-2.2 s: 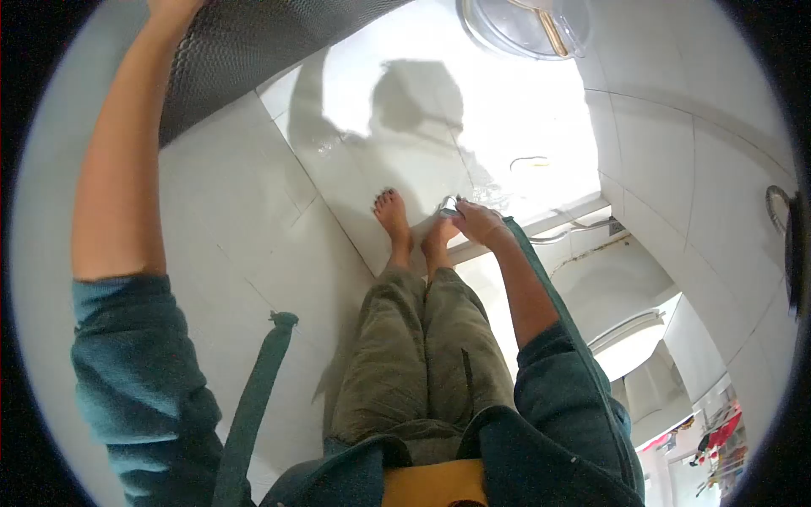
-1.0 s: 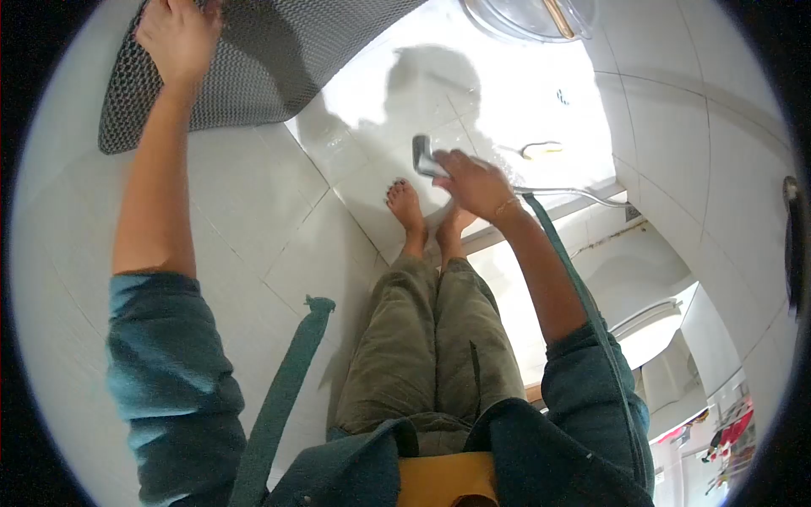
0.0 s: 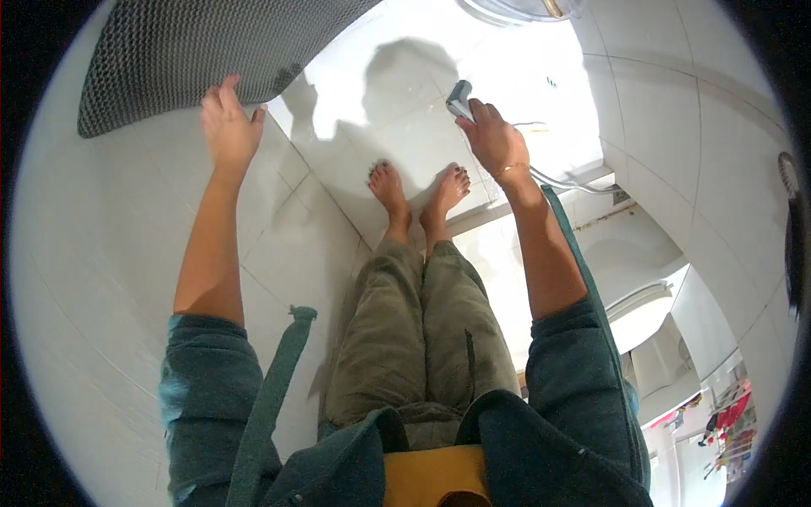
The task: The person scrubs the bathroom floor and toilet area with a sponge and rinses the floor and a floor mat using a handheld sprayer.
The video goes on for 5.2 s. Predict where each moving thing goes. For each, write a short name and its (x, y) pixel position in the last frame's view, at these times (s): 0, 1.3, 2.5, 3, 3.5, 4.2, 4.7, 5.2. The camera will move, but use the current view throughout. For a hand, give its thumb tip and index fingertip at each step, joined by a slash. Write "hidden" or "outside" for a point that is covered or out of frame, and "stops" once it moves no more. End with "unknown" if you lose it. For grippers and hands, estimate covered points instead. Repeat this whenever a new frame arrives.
chrome handheld sprayer: (461, 105) (468, 219) (519, 179) (441, 212) (461, 175) (429, 179) (397, 166) (386, 142)
pale yellow scrub brush: (532, 129) (532, 129) (532, 129) (532, 129) (532, 129) (528, 133) (376, 174) (438, 89)
left hand: (259, 102)/(236, 71) (287, 133)/(261, 105) (315, 134)/(291, 104) (319, 135)/(292, 109) (371, 155)/(366, 155) (447, 184)/(435, 167) (415, 176)/(409, 158) (402, 143)/(396, 134)
right hand: (459, 118)/(472, 104) (473, 229)/(479, 218) (515, 194)/(524, 180) (452, 223)/(453, 203) (464, 186)/(471, 164) (540, 141)/(541, 131) (387, 179)/(391, 178) (440, 104)/(453, 101)

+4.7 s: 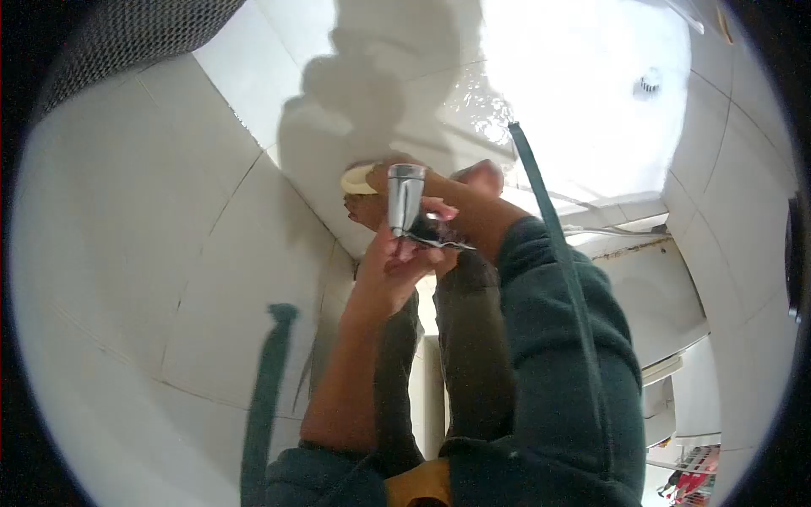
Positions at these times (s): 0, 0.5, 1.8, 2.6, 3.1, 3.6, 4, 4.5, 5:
chrome handheld sprayer: (412, 218) (394, 167) (410, 39) outside (619, 121) (648, 110) (640, 104) (612, 81) (539, 88)
pale yellow scrub brush: (365, 179) (489, 50) outside (523, 21) (531, 136) (614, 196) (658, 153) (668, 151) (514, 41)
left hand: (448, 250)/(438, 203) (433, 184)/(417, 146) (466, 78)/(453, 22) (603, 21)/outside (629, 138)/(622, 92) (658, 135)/(645, 87) (649, 132)/(633, 86) (622, 105)/(609, 72) (556, 111)/(542, 83)
right hand: (383, 186)/(388, 181) (487, 75)/(508, 73) outside (508, 42)/(523, 30) (525, 154)/(530, 131) (615, 184)/(604, 197) (661, 133)/(657, 140) (661, 143)/(659, 157) (505, 65)/(510, 47)

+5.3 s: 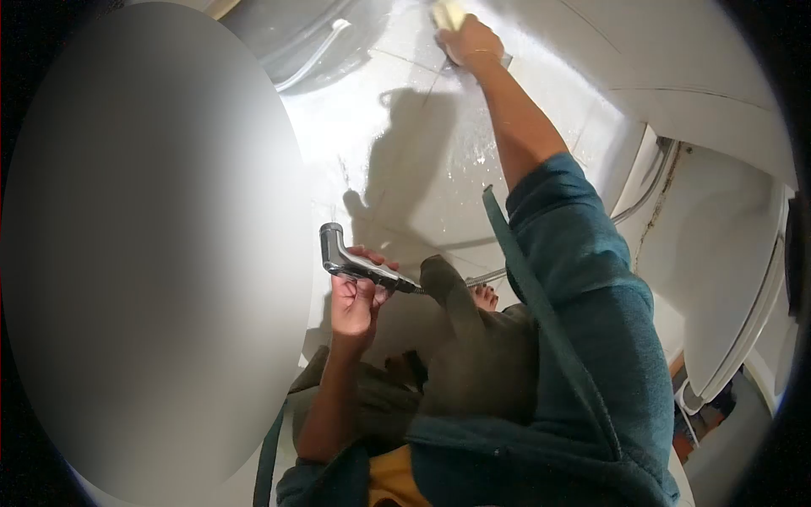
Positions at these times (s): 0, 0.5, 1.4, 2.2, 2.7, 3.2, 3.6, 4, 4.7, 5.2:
dark gray mesh floor mat: (100, 280) (100, 280) (100, 280) (100, 280) (100, 280) (98, 267) (82, 281) (65, 280) (26, 235) (40, 270)
chrome handheld sprayer: (352, 264) (356, 265) (390, 264) (263, 263) (268, 258) (273, 198) (257, 294) (224, 272) (169, 83) outside
pale yellow scrub brush: (449, 16) (446, 6) (469, 64) stops
left hand: (365, 274)/(361, 247) (368, 273)/(362, 248) (409, 282)/(405, 249) (274, 267)/(271, 242) (237, 269)/(233, 258) unknown
right hand: (441, 32)/(459, 28) (435, 18)/(458, 15) (416, 92)/(422, 64) (267, 243)/(277, 236) (288, 269)/(287, 243) (295, 215)/(285, 194) (273, 295)/(273, 277) (258, 288)/(241, 254) (190, 207)/(209, 108) outside/(226, 38)

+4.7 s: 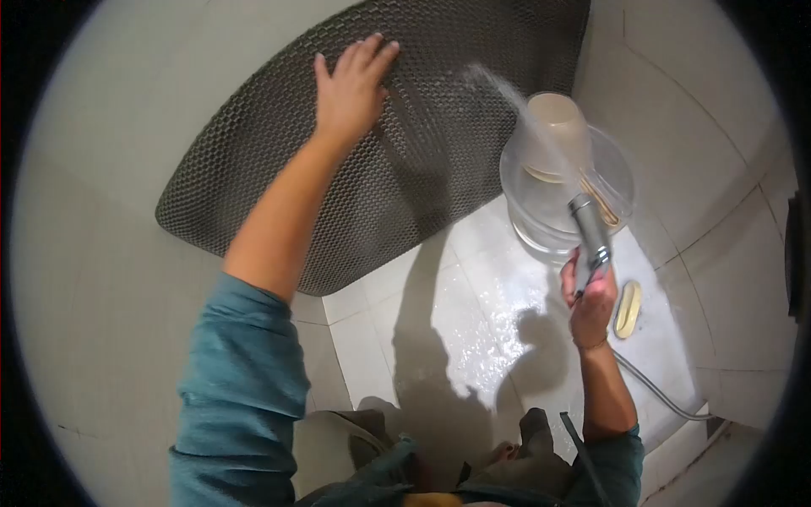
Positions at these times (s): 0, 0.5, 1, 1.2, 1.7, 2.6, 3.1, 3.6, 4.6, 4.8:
dark gray mesh floor mat: (399, 127) (379, 149) (364, 174) (359, 184) (368, 180) (367, 179) (367, 183) (360, 195) (352, 211) (352, 211)
chrome handheld sprayer: (592, 241) (619, 215) (535, 244) (499, 255) (475, 274) (502, 271) (502, 272) (522, 247) (470, 293) (470, 295)
left hand: (379, 84)/(400, 47) (359, 60)/(381, 20) unknown
right hand: (603, 282)/(572, 248) (622, 247)/(588, 229) unknown

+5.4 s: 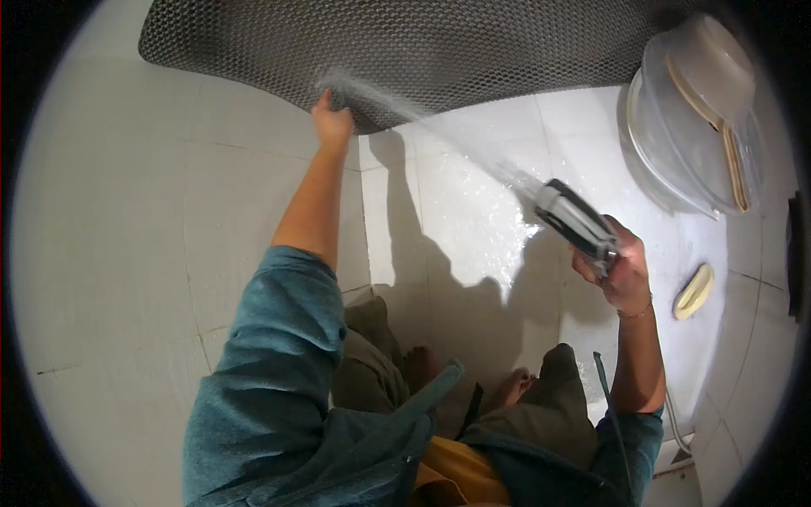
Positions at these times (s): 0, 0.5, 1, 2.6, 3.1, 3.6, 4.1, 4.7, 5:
dark gray mesh floor mat: (412, 41) (412, 41) (412, 41) hidden (359, 51) (381, 44) (525, 28) stops
chrome handheld sprayer: (580, 226) (615, 185) (613, 187) hidden (482, 249) (572, 203) (592, 237) (647, 256) (680, 247)
left hand: (345, 106)/(330, 89) (352, 113)/(339, 91) (449, 116)/(454, 87) unknown
right hand: (620, 266)/(569, 227) (642, 220)/(608, 212) (640, 219)/(604, 214) unknown

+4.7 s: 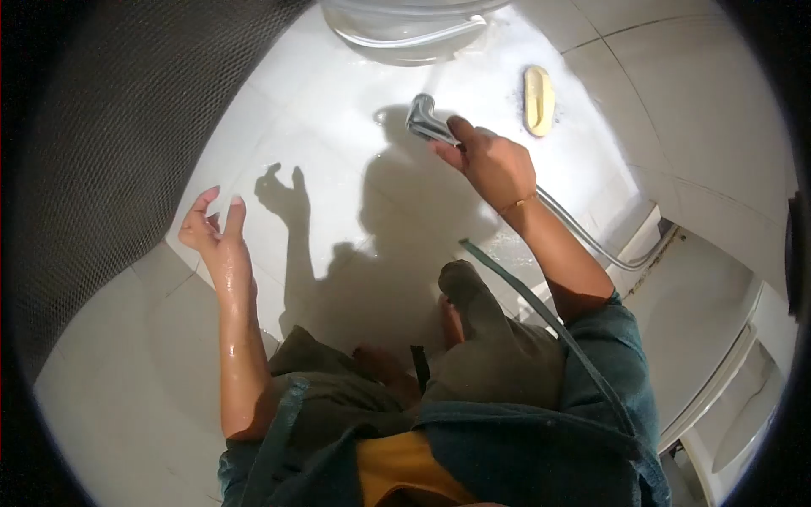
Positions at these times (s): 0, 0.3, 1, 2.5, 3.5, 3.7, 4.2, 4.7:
dark gray mesh floor mat: (101, 139) (101, 139) (94, 141) (80, 165) hidden hidden (86, 79) (83, 81)
chrome handheld sprayer: (430, 125) (457, 86) (444, 75) (324, 188) outside outside outside outside
clear plastic bucket with stacked basin and dippers: (408, 20) (408, 20) (408, 20) (256, 86) (232, 103) stops
left hand: (231, 195)/(213, 186) (122, 182)/(66, 193) unknown
right hand: (437, 145)/(457, 130) (461, 107)/(485, 98) (453, 105)/(459, 96) (340, 158)/(321, 149) (468, 26)/(435, 8) (525, 16)/outside outside outside

